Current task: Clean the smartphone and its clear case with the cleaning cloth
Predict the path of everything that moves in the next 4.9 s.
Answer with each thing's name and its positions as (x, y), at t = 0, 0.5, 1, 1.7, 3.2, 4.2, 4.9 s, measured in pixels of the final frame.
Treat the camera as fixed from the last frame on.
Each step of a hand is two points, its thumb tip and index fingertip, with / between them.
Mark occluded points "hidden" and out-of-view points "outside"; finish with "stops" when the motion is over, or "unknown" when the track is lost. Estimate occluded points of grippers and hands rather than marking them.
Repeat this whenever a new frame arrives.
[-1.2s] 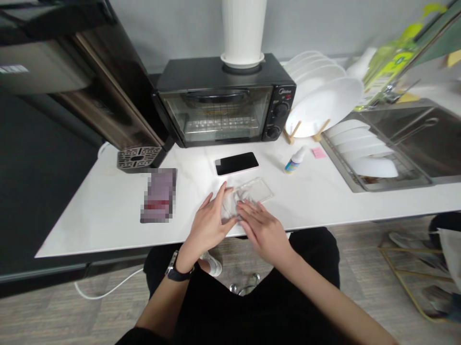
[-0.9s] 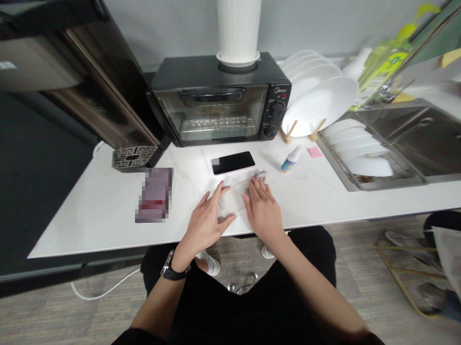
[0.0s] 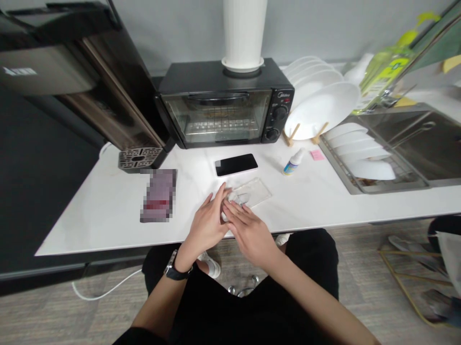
gray cleaning cloth: (236, 200) (239, 196) (238, 190) (235, 199) (247, 210) (236, 211) (238, 204)
right hand: (235, 226)/(229, 207) (228, 220)/(228, 199) (231, 212)/(230, 191) (236, 223)/(230, 203) (262, 213)/(253, 204) (241, 211)/(233, 208) (248, 206)/(239, 204)

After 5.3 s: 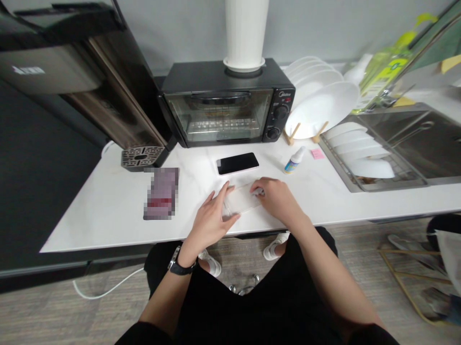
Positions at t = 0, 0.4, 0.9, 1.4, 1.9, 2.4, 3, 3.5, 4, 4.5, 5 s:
gray cleaning cloth: (258, 193) (231, 201) (242, 185) (258, 183) (256, 183) (257, 186) (240, 198) (236, 198) (233, 204) (236, 203) (257, 193)
right hand: (254, 195)/(246, 194) (244, 198)/(241, 196) (251, 190)/(244, 188) (257, 195)/(248, 191) (254, 194)/(249, 189) (252, 194)/(246, 192) (249, 198)/(240, 192) (237, 221)/(232, 199) (239, 226)/(235, 199) (243, 226)/(244, 198) (244, 221)/(251, 194)

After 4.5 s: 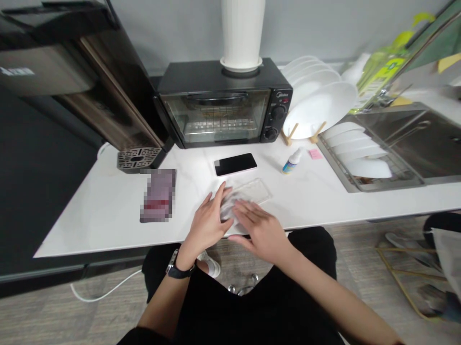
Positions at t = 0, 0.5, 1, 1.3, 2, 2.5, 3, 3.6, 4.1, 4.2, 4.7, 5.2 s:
clear phone case: (247, 195) (245, 194) (245, 193) (244, 195) (243, 195) (245, 194) (240, 195) (238, 157) stops
gray cleaning cloth: (235, 205) (256, 195) (249, 193) (249, 195) (254, 197) (244, 192) (270, 205) (279, 201) (256, 200) (267, 202) (272, 203) (285, 186)
lilac smartphone: (236, 164) (236, 164) (236, 164) (236, 164) (236, 164) (236, 164) (236, 164) (237, 163) (236, 189) (244, 193) (250, 197) (250, 197)
left hand: (238, 217)/(230, 184) (239, 215)/(232, 184) (238, 216)/(234, 188) (237, 216)/(235, 188) (237, 216)/(235, 188) (238, 216)/(236, 187) (233, 205)/(239, 196) (242, 171)/(236, 156) (227, 186)/(236, 193) (236, 187)/(247, 193) (245, 211)/(244, 186) (244, 211)/(244, 189)
right hand: (242, 229)/(242, 200) (242, 224)/(250, 196) (242, 223)/(245, 195) (246, 221)/(249, 197) (247, 220)/(253, 195) (244, 226)/(247, 199) (291, 209)/(281, 212) (283, 207)/(273, 200) (261, 190)/(257, 174) (273, 187)/(265, 188) (278, 197)/(278, 189) (284, 184)/(279, 171)

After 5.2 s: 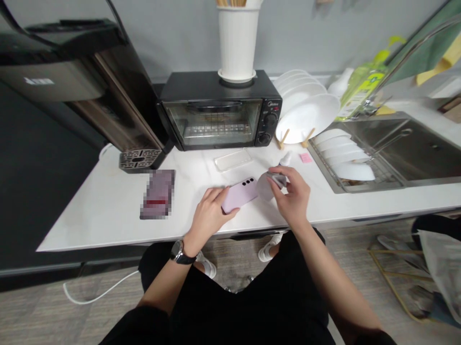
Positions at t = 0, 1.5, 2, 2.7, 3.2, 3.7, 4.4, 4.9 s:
gray cleaning cloth: (270, 184) (245, 200) (261, 192) (225, 200) (248, 198) (261, 185) (231, 200) (247, 196)
left hand: (235, 208)/(235, 188) (228, 210)/(223, 183) (231, 212)/(223, 182) (229, 209)/(220, 181) stops
right hand: (269, 183)/(265, 171) (239, 211)/(239, 189) (240, 212)/(241, 188) (226, 222)/(227, 196) (238, 218)/(236, 196) (241, 206)/(245, 182) (228, 224)/(226, 197) (238, 213)/(233, 195)

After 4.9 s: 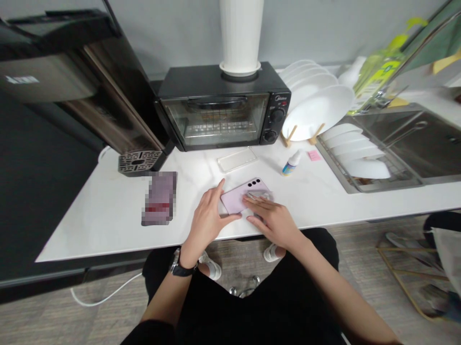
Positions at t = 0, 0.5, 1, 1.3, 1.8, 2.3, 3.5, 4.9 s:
gray cleaning cloth: (257, 201) (255, 187) (237, 200) (241, 189) (252, 200) (272, 186) (236, 195) (260, 177)
left hand: (238, 214)/(226, 183) (237, 214)/(225, 183) (236, 213)/(223, 183) (237, 213)/(224, 182) (235, 212)/(228, 186) (233, 208)/(233, 198) (228, 206)/(232, 206) (231, 206)/(236, 202)
right hand: (248, 220)/(242, 199) (240, 215)/(241, 187) (237, 222)/(232, 197) (240, 214)/(241, 187) (252, 215)/(245, 196) (277, 195)/(267, 180) (244, 210)/(233, 190) (252, 200)/(239, 184)

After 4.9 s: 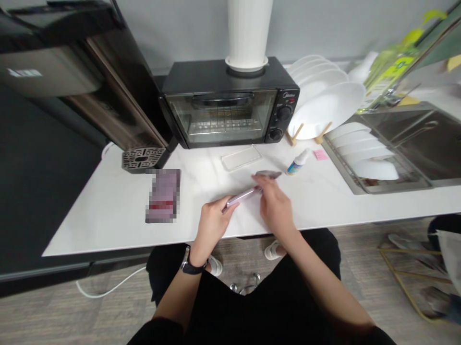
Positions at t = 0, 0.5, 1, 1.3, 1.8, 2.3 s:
gray cleaning cloth: (267, 177) (265, 179) (271, 179) (243, 191) (240, 194) (245, 192)
right hand: (258, 201)/(245, 185) (251, 209)/(235, 195) (258, 207)/(243, 189) (257, 208)/(239, 193) (249, 212)/(232, 202) (250, 214)/(236, 203)

